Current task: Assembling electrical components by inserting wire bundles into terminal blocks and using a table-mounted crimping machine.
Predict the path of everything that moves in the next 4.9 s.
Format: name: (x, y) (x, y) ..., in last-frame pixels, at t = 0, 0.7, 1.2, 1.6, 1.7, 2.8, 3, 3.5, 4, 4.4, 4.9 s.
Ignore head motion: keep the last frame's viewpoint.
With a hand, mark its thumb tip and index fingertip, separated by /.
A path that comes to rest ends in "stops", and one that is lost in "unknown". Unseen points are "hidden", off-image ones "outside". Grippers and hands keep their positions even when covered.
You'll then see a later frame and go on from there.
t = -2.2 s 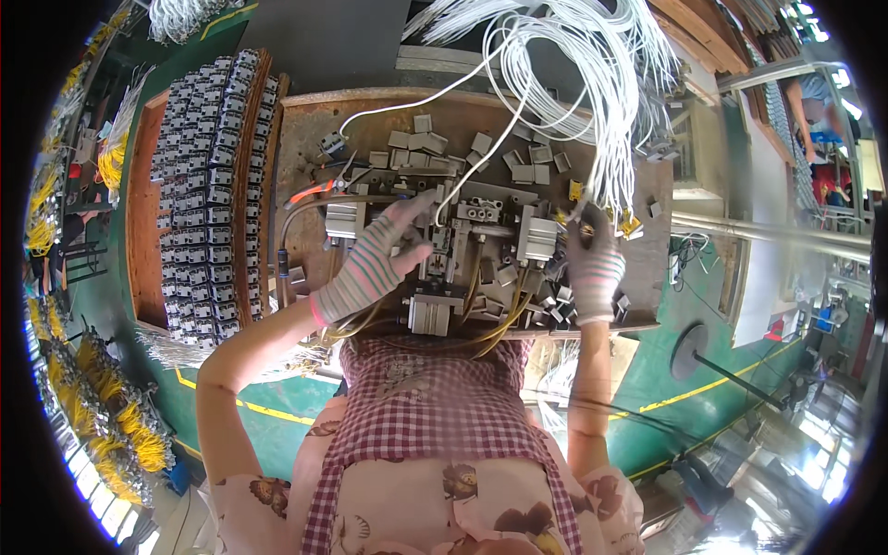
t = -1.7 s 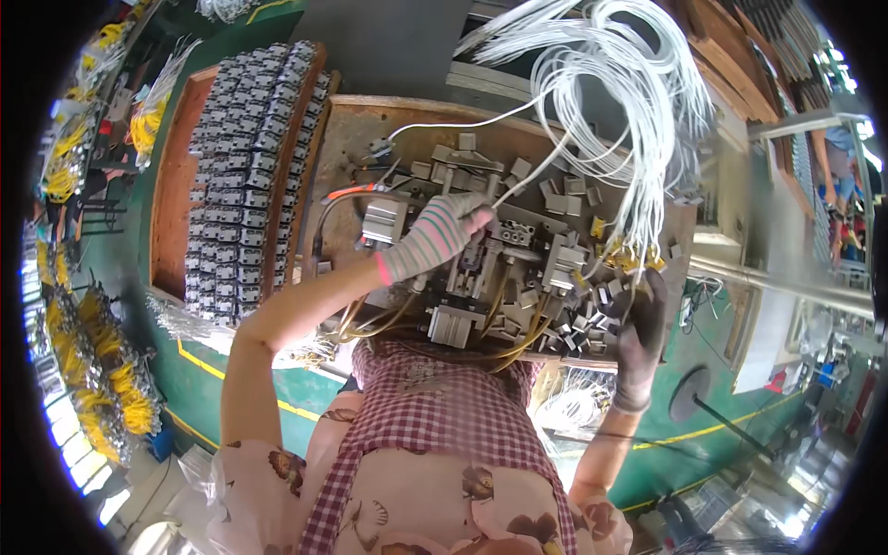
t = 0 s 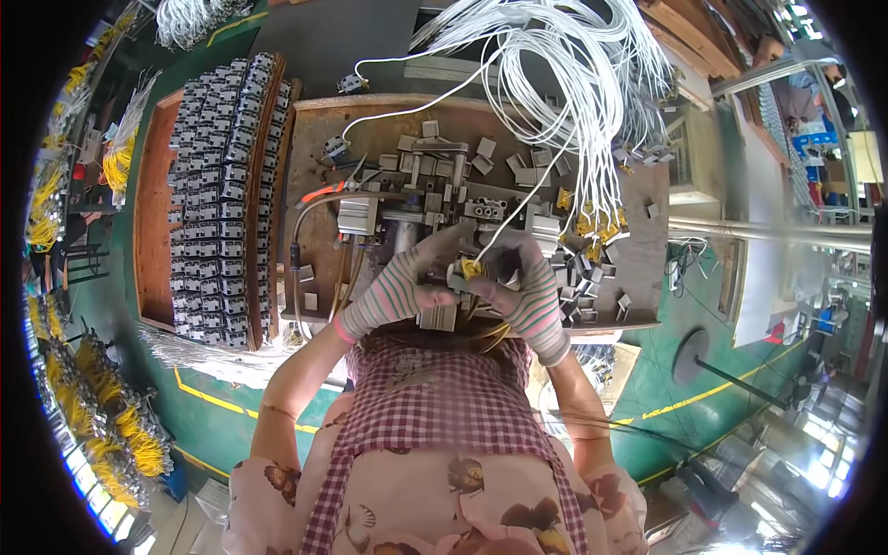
grey terminal block: (459, 276) (450, 243) (448, 243) (449, 242) (449, 233) (394, 124) stops
grey terminal block: hidden hidden hidden hidden hidden hidden (176, 159) (389, 251) (458, 270) (450, 250) (447, 243)
white wire with yellow connector: (519, 210) (509, 189) (502, 184) (504, 190) (508, 179) (456, 97) stops
white wire with yellow connector: hidden hidden hidden hidden hidden hidden hidden (524, 203) (505, 194) (490, 176) (490, 170)
left hand: (454, 309)/(459, 226) (445, 265)/(438, 222) (425, 268)/(437, 249) (429, 258)/(444, 223) (452, 252)/(455, 207) (179, 143)/(179, 149) (167, 151)/(169, 149) (383, 287)/(385, 212) (466, 307)/(460, 219) (456, 267)/(446, 233) (421, 262)/(445, 241)
right hand: (466, 286)/(489, 243) (455, 273)/(466, 218) (450, 260)/(454, 218) (567, 250)/(574, 237) (566, 251)/(574, 227) (594, 297)/(596, 277) (553, 290)/(551, 269) (492, 291)/(500, 252) (468, 285)/(479, 245) (453, 284)/(459, 225) (455, 261)/(464, 213)

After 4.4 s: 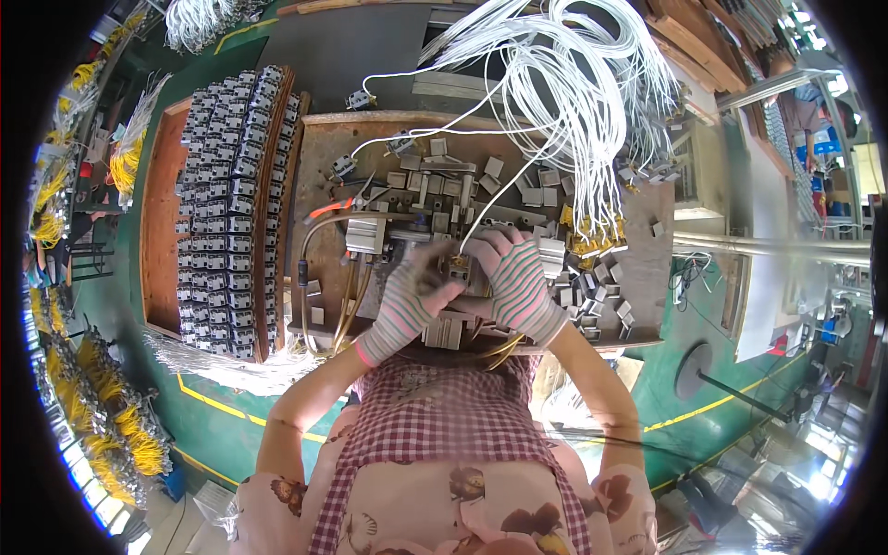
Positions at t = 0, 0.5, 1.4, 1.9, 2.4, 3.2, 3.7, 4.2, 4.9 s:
grey terminal block: (455, 269) (452, 260) (440, 214) (403, 163) stops
grey terminal block: hidden hidden hidden (194, 149) (209, 151) (454, 290) (457, 278) (452, 268) (459, 246)
white wire with yellow connector: (495, 197) (495, 189) (501, 168) (467, 143) stops
white wire with yellow connector: hidden hidden hidden hidden (555, 226) (497, 214) (495, 201) (492, 196) (497, 182)
left hand: (461, 288)/(451, 253) (425, 280)/(450, 259) (438, 214)/(438, 208) (191, 135)/(189, 138) (166, 172)/(198, 134) (448, 315)/(459, 253) (459, 285)/(454, 254) (427, 287)/(449, 261) (467, 265)/(469, 233)
right hand: (457, 303)/(464, 245) (460, 279)/(469, 232) (592, 289)/(593, 271) (569, 286)/(566, 273) (532, 328)/(531, 270) (457, 313)/(471, 261) (454, 307)/(462, 249) (491, 265)/(505, 226) (579, 297)/(584, 274)

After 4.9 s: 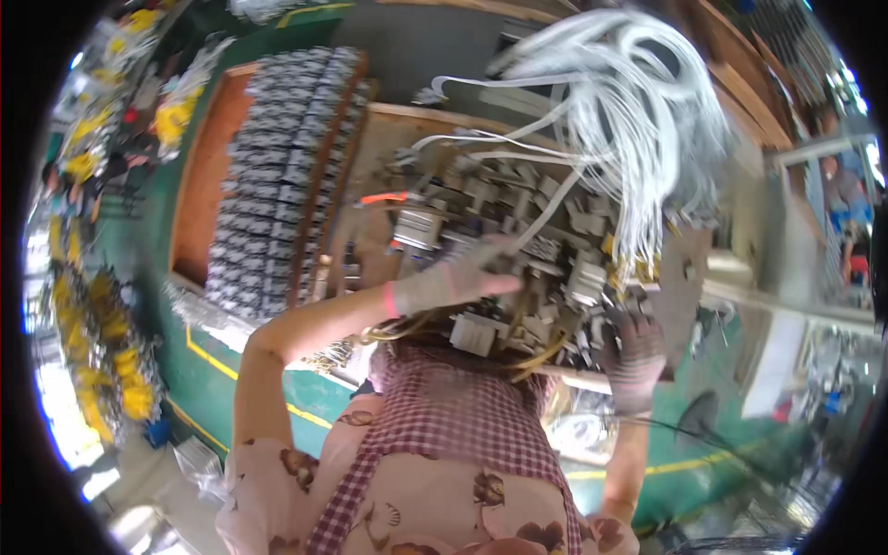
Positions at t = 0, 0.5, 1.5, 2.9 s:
grey terminal block: (505, 258) (406, 139) stops
grey terminal block: hidden (262, 79) (506, 297) (494, 275)
white wire with yellow connector: (554, 204) (477, 146) stops
white wire with yellow connector: hidden hidden (580, 245) (552, 217)
left hand: (515, 277)/(520, 247) (275, 73)/(264, 75) (502, 332)/(515, 255) (472, 284)/(495, 269)
right hand: (611, 327)/(620, 306) (596, 324)/(592, 307) (513, 317)/(536, 281) (630, 304)/(638, 301)

